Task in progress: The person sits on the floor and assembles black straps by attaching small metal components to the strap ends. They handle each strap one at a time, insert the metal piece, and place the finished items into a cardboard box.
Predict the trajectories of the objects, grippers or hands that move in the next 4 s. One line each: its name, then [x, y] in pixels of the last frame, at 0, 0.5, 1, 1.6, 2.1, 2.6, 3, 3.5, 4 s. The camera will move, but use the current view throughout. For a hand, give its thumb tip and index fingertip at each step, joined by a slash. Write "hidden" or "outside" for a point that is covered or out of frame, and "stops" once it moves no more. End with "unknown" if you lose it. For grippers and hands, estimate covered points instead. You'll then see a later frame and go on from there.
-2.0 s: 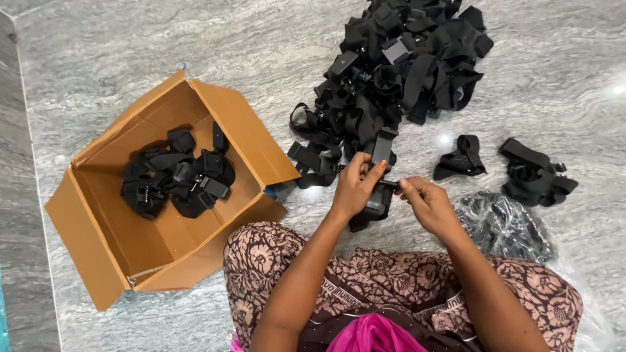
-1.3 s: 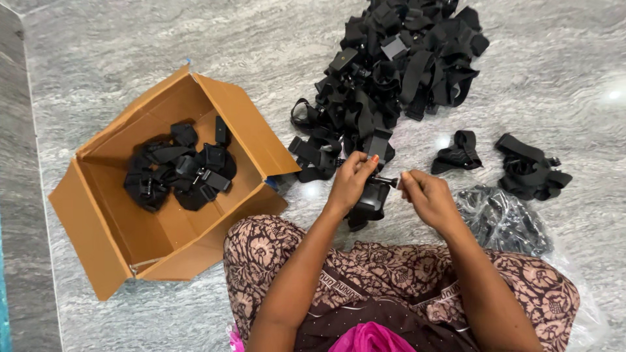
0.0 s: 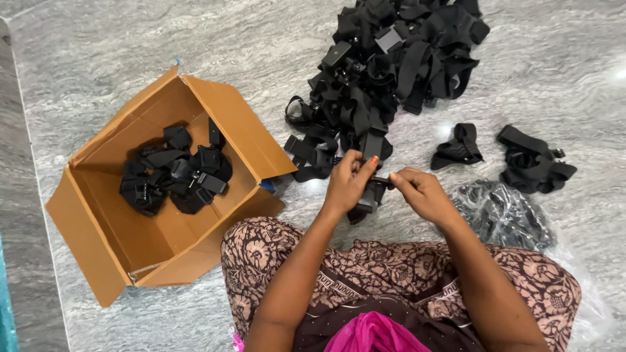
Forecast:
right hand: [390, 175]/[395, 190] [388, 196]/[392, 176] [391, 178]/[386, 198] [390, 187]/[391, 184] [386, 196]/[388, 182] [392, 188]/[397, 177] [393, 193]/[394, 183] [394, 175]/[392, 189] [397, 174]/[394, 175]

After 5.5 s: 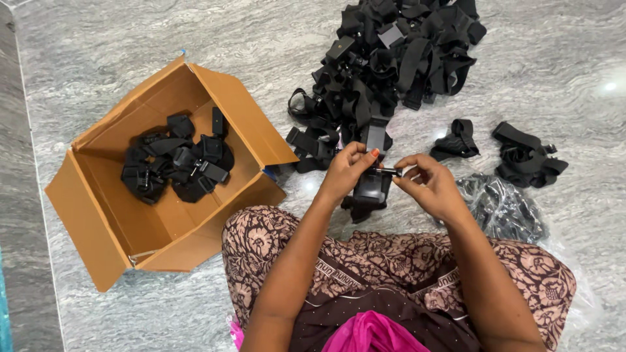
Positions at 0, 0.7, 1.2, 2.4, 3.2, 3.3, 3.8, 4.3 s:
black head strap with phone clamp: [371, 180] [368, 174] [368, 176] [376, 167] [372, 171] [374, 169] [378, 171] [373, 169]
left hand: [373, 153]/[374, 153] [371, 145]/[369, 148] [367, 148]/[368, 153] [384, 145]/[379, 140] [375, 145]/[374, 146] [380, 145]/[376, 144] [381, 147]/[379, 146] [376, 145]/[374, 147]
right hand: [397, 181]/[399, 170] [406, 171]/[409, 168] [400, 181]/[401, 170] [404, 157]/[399, 174] [404, 172]/[406, 154] [406, 158]/[399, 169] [404, 157]/[398, 171] [400, 171]/[403, 162]

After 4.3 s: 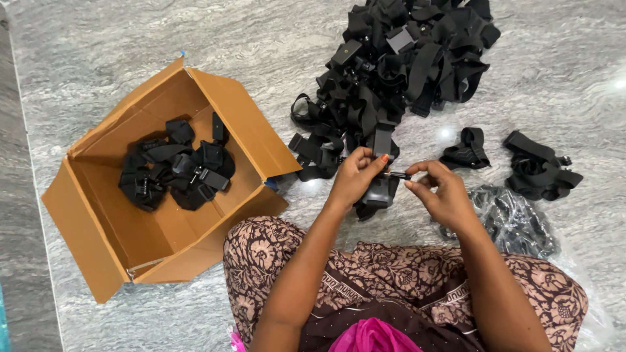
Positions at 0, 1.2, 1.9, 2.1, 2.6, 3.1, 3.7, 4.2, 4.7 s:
right hand: [408, 185]/[411, 176] [402, 190]/[404, 170] [404, 186]/[402, 185] [413, 178]/[409, 172] [419, 169]/[408, 188] [408, 184]/[411, 176] [400, 181]/[399, 190] [412, 173]/[404, 185] [407, 177]/[401, 186]

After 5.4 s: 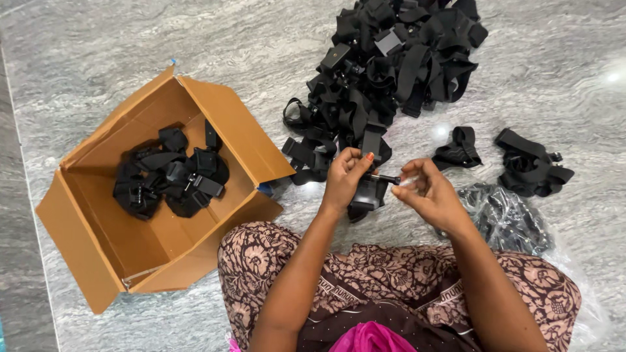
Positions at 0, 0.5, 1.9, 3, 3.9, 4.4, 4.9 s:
black metal thumbscrew: [388, 179] [389, 178] [412, 184] [392, 204] [392, 195] [385, 188] [388, 185]
left hand: [369, 156]/[368, 159] [369, 156]/[369, 160] [353, 158]/[380, 158] [356, 174]/[376, 168] [371, 184]/[377, 161] [364, 173]/[370, 158] [370, 167]/[372, 155]
right hand: [399, 190]/[406, 174] [397, 189]/[405, 177] [419, 199]/[424, 188] [397, 221]/[405, 206] [400, 204]/[406, 199] [393, 211]/[401, 180] [393, 196]/[399, 183]

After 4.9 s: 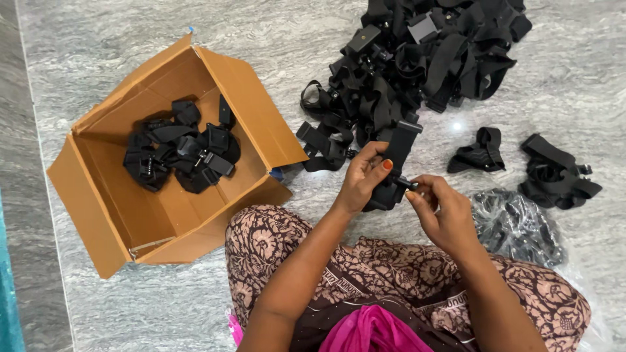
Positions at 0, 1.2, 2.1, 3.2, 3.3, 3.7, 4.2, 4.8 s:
black head strap with phone clamp: [390, 179] [389, 175] [383, 174] [381, 177] [383, 176] [379, 183] [382, 183] [380, 188]
black metal thumbscrew: [406, 183] [403, 176] [398, 175] [395, 174] [397, 173] [394, 182] [396, 180] [395, 188]
left hand: [389, 162]/[392, 149] [392, 151]/[394, 149] [387, 146]/[389, 155] [382, 144]/[387, 157] [387, 145]/[387, 157] [381, 147]/[383, 161] [382, 147]/[389, 160] [383, 145]/[396, 169]
right hand: [410, 195]/[417, 181] [408, 187]/[414, 174] [401, 186]/[407, 171] [399, 183]/[407, 170] [400, 180]/[409, 171] [398, 196]/[404, 180] [398, 187]/[407, 174] [392, 195]/[405, 186]

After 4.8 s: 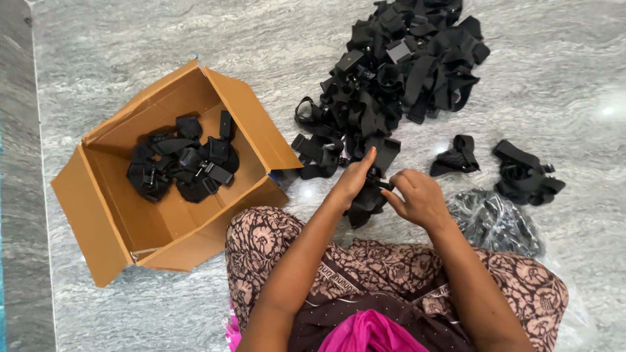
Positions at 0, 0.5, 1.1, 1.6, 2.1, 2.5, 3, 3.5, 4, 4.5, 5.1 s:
black head strap with phone clamp: [371, 190] [374, 186] [373, 190] [373, 196] [378, 172] [395, 180] [399, 166] [399, 161] [392, 173] [409, 178] [404, 182]
black metal thumbscrew: [384, 185] [383, 183] [391, 183] [390, 173] [389, 164] hidden hidden hidden hidden hidden hidden
left hand: [372, 149]/[384, 172] [372, 155]/[371, 170] [376, 154]/[386, 172] [381, 161]/[378, 183] [375, 147]/[382, 162] [392, 192]/[400, 174] [391, 178]/[396, 168] [387, 166]/[396, 166] [381, 177]/[385, 181] [387, 190]/[399, 182] [389, 193]/[393, 180]
right hand: [382, 192]/[393, 182] [387, 181]/[396, 192] [385, 183]/[403, 182] [387, 187]/[400, 195] [401, 169]/[391, 161] [402, 180]/[397, 162] [430, 169]/[444, 129] [420, 162]/[400, 176] [390, 185]/[398, 204] [399, 204]/[405, 220] [390, 201]/[389, 203]

